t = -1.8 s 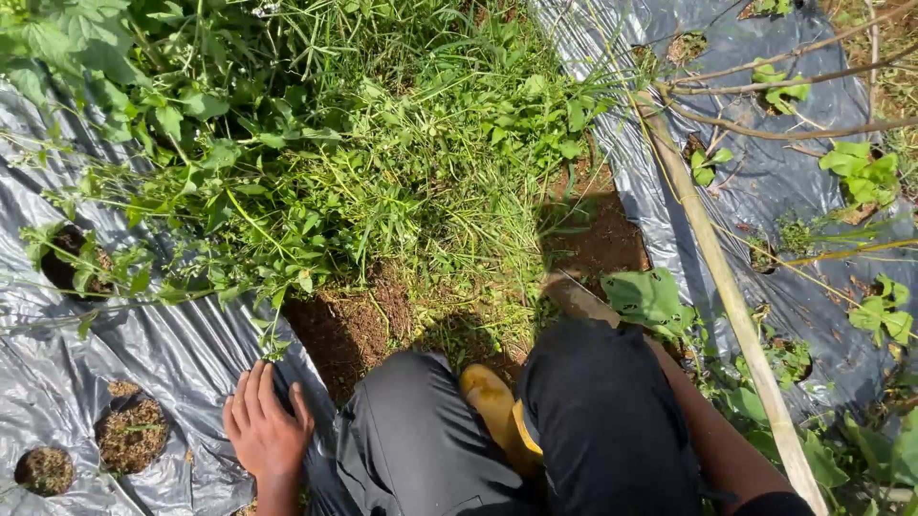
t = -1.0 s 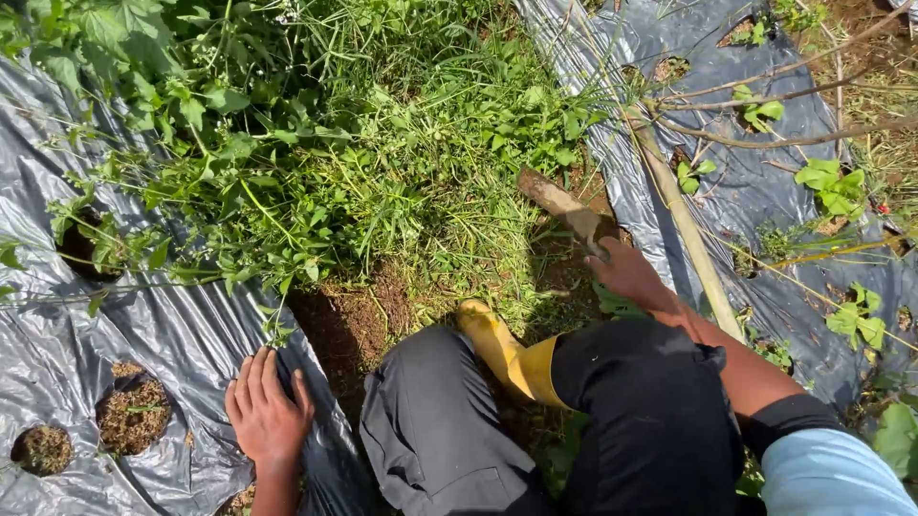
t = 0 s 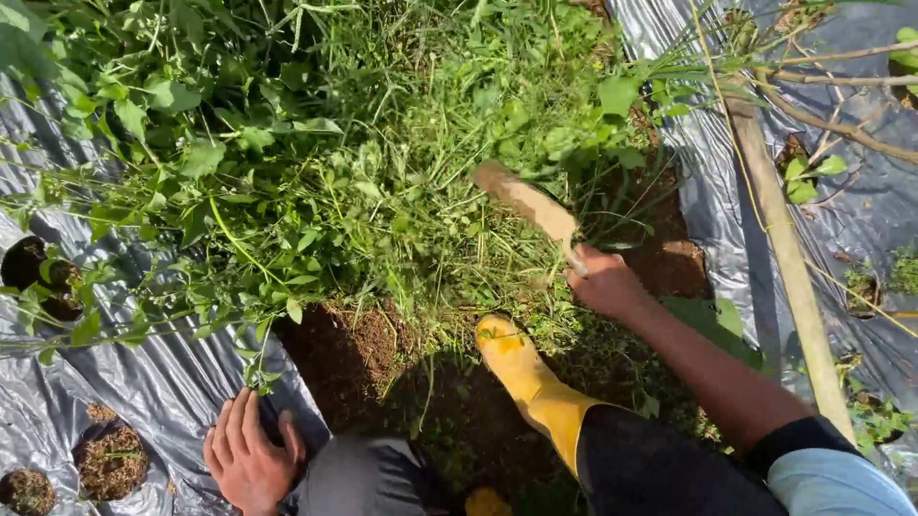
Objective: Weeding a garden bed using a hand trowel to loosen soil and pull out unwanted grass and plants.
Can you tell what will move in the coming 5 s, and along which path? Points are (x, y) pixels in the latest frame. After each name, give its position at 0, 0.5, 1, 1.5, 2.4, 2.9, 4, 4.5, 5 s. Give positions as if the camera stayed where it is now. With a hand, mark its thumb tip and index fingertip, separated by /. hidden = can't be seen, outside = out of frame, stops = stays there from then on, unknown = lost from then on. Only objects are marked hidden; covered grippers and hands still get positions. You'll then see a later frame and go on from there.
broad-bladed weeding knife: (548, 218) (620, 238) (573, 274) (616, 254) (597, 205) (613, 218) (590, 208) (588, 218) (582, 227)
left hand: (282, 409)/(251, 395) (288, 406)/(252, 396) (291, 407)/(252, 396) (292, 405)/(251, 395) (294, 403)/(253, 393) stops
right hand: (570, 273)/(582, 246) (611, 275)/(625, 283) (567, 313)/(579, 298) (598, 292)/(616, 303) (576, 240)/(583, 232) (597, 260)/(602, 267) (566, 243)/(571, 243) (578, 250)/(589, 254) (567, 262)/(569, 262)

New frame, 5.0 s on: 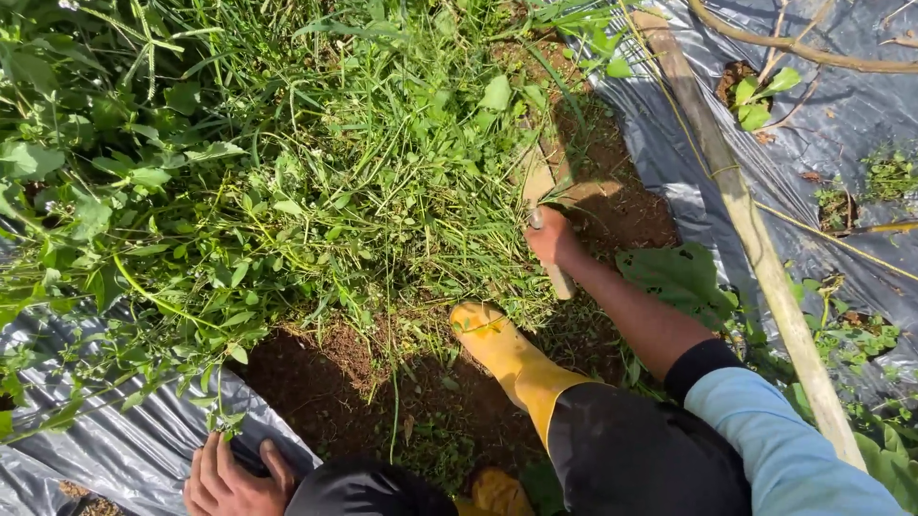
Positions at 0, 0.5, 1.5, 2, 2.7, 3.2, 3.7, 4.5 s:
broad-bladed weeding knife: (541, 193) (567, 115) (553, 166) (510, 246) (586, 235) (439, 79) (507, 212) (418, 133)
bunch of cut weeds: (433, 178) (433, 178) (433, 178) (430, 182) (447, 203) (422, 221) (423, 280) (422, 307)
left hand: (267, 439)/(222, 437) (265, 436)/(222, 434) (263, 434)/(219, 433) (266, 435)/(220, 434) (237, 430)/(219, 415) (339, 339)/(308, 316) (329, 333)/(290, 310) (353, 352)/(334, 328)
right hand: (532, 233)/(534, 233) (551, 167)/(550, 166) (544, 197)/(550, 183) (524, 274)/(523, 269) (598, 283)/(609, 257) (496, 136)/(495, 135) (549, 244)/(559, 244) (482, 191)/(477, 162)

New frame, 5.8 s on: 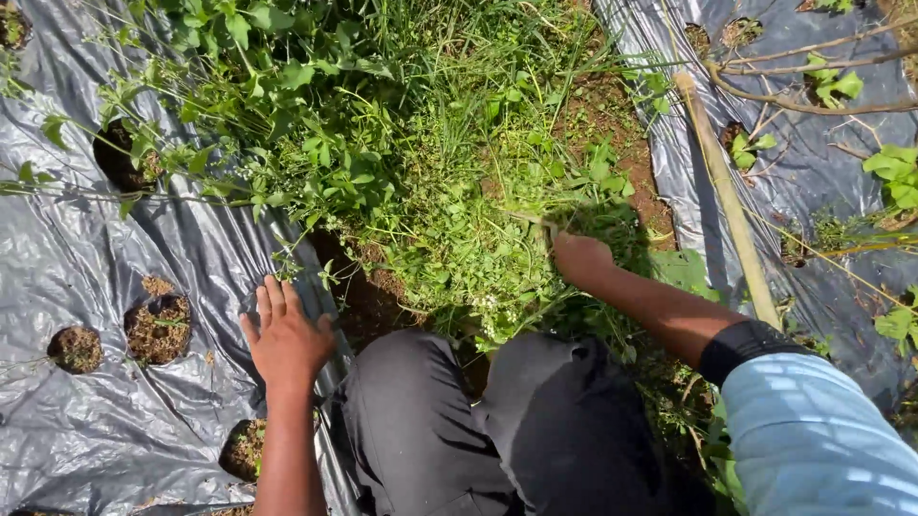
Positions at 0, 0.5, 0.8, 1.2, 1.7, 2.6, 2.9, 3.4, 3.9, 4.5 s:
broad-bladed weeding knife: (539, 224) (626, 356) (680, 438) (600, 180) (624, 365) (657, 298) (641, 345) (521, 255) (559, 264) (601, 199)
bunch of cut weeds: (495, 265) (613, 320) (670, 368) (685, 350) (685, 350) (685, 350) (685, 350) hidden hidden hidden
right hand: (562, 257)/(569, 252) (681, 434)/(674, 423) (738, 478)/(716, 450) (629, 223)/(625, 221) (663, 416)/(658, 398) (683, 350)/(674, 340) (700, 391)/(675, 384) (549, 301)/(547, 273) (599, 279)/(579, 273) (598, 217)/(602, 227)

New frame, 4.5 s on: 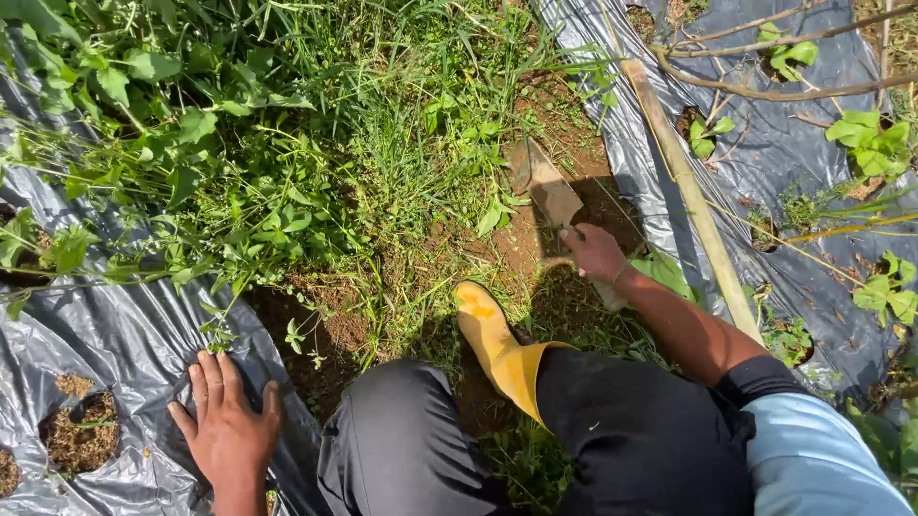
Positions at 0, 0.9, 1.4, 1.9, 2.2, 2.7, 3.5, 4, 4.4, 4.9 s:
broad-bladed weeding knife: (562, 209) (494, 196) (521, 176) (489, 194) (488, 199) (508, 177) (479, 184) (516, 198) (501, 236) (510, 207)
left hand: (274, 380)/(216, 352) (258, 370)/(217, 357) (228, 345)/(201, 335) (228, 349)/(199, 336) (235, 349)/(202, 336) (236, 346)/(204, 334) stops
right hand: (561, 230)/(568, 236) (489, 219)/(499, 213) (515, 205)/(512, 204) (492, 224)/(503, 210) (484, 227)/(491, 219) (506, 211)/(512, 214) (492, 222)/(494, 219) (520, 237)/(522, 224) (510, 273)/(516, 273) (501, 240)/(515, 230)

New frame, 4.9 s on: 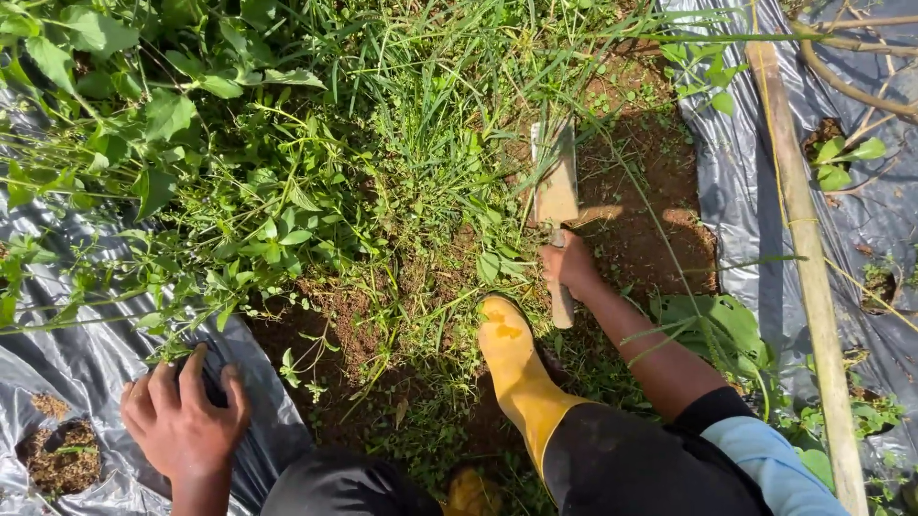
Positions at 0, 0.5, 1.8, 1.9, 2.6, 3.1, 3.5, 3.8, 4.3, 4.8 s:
broad-bladed weeding knife: (556, 208) (519, 206) (492, 187) (509, 170) (517, 196) (506, 219) (503, 219) (499, 208) (485, 237) (485, 226)
right hand: (541, 248)/(559, 234) (528, 253)/(526, 252) (512, 233)/(515, 235) (510, 219)/(507, 210) (515, 239)/(518, 239) (532, 256)/(525, 228) (520, 257)/(518, 247) (520, 255)/(514, 245) (514, 256)/(509, 258) (514, 271)/(509, 241)

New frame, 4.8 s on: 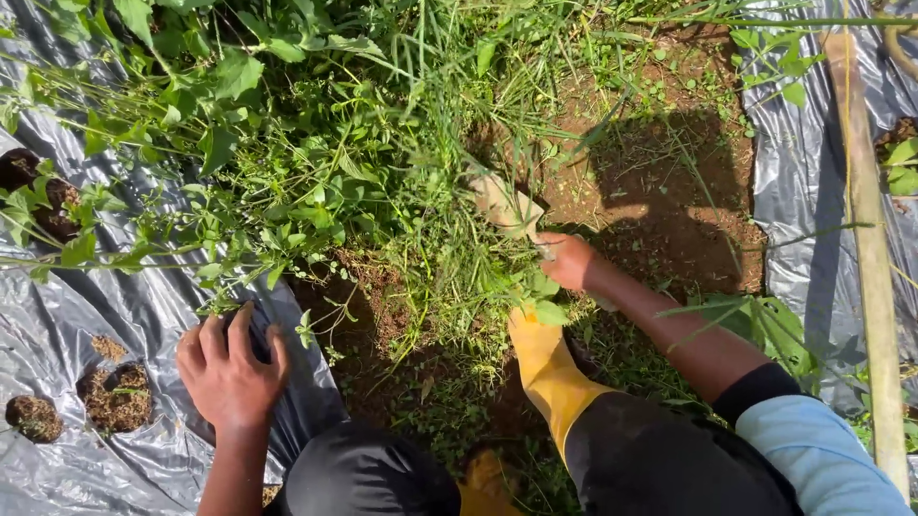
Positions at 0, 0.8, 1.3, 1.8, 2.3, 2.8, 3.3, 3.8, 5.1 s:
broad-bladed weeding knife: (519, 218) (551, 150) (506, 217) (533, 237) (603, 209) (592, 233) (633, 215) (610, 226) (629, 168)
right hand: (545, 265)/(541, 235) (567, 200)/(574, 180) (537, 250)/(530, 247) (573, 279)/(562, 247) (596, 257)/(617, 236) (594, 279)/(602, 281) (612, 262)/(621, 266) (605, 274)/(619, 277) (624, 202)/(633, 205)

